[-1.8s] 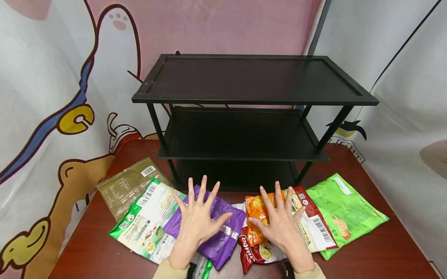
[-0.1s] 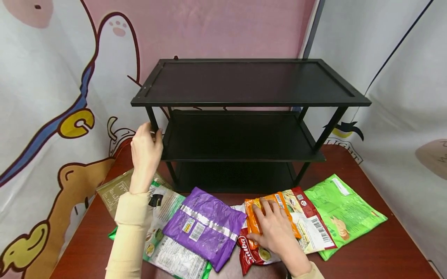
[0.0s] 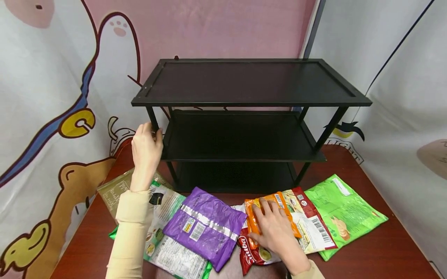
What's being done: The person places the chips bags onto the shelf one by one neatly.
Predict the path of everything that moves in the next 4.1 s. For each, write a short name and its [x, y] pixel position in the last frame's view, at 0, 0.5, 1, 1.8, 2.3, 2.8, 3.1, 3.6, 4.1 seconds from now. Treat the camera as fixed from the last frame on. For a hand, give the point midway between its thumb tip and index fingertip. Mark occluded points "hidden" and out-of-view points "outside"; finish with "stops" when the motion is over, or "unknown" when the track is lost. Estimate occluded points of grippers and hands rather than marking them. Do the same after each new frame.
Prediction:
orange corn chips bag: [270, 219] [270, 217] [262, 220] [265, 212] [274, 215] [272, 216] [273, 216] [268, 215] [268, 207]
right hand: [255, 221] [260, 217] [264, 213] [275, 198] [294, 194] [288, 204] [291, 206] [285, 199] [288, 202]

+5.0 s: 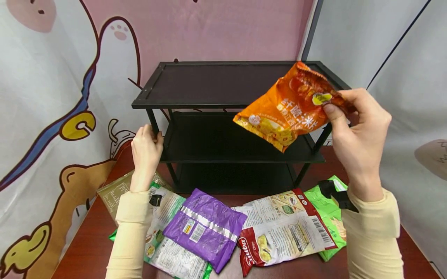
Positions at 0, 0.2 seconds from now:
left hand: [161, 133] [174, 145]

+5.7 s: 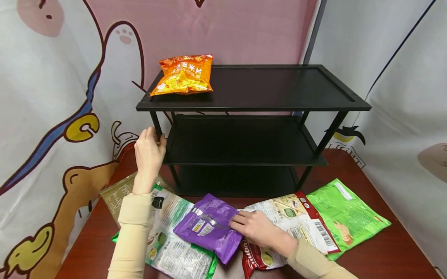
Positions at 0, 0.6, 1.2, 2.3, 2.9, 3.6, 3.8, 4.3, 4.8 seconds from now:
purple Krax chips bag: [210, 227] [228, 221] [244, 210] [243, 226] [245, 223] [259, 222] [260, 222] [259, 220] [269, 193]
right hand: [240, 228] [261, 219] [267, 216] [248, 232] [265, 230] [243, 237] [246, 232] [256, 228] [276, 199]

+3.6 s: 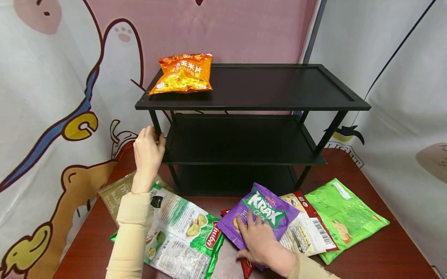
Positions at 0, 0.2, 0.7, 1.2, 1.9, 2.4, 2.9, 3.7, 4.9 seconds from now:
purple Krax chips bag: [258, 222] [259, 221] [258, 219] [268, 192] [302, 158] [338, 76] [291, 90] [288, 90] [283, 84]
right hand: [242, 236] [245, 231] [255, 227] [275, 199] [328, 171] [378, 88] [301, 88] [289, 101] [274, 111]

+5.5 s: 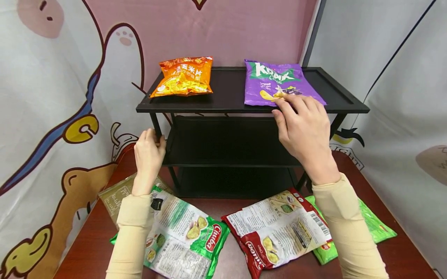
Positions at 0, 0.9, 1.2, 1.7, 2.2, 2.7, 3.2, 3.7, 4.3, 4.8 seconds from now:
purple Krax chips bag: [280, 84] [271, 80] stops
green Lay's chips bag: [349, 226] [349, 226] [349, 226] [349, 226] [349, 226] [346, 222] [346, 222] [347, 223] [359, 206] [359, 184]
right hand: [281, 104] [276, 107] [278, 106] [312, 119] [358, 150] [351, 190] unknown

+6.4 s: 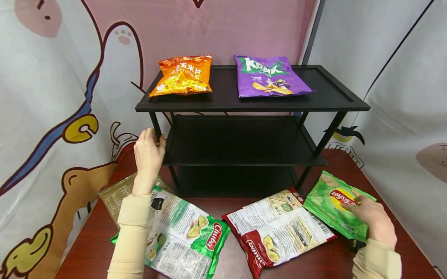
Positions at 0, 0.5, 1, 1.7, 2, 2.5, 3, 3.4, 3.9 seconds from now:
green Lay's chips bag: [339, 205] [340, 205] [341, 204] [340, 203] [340, 202] [346, 203] [368, 193] [384, 189] [395, 186]
right hand: [354, 204] [361, 215] [368, 219] [366, 203] [364, 204] [377, 197] [405, 184] [441, 179] [446, 176]

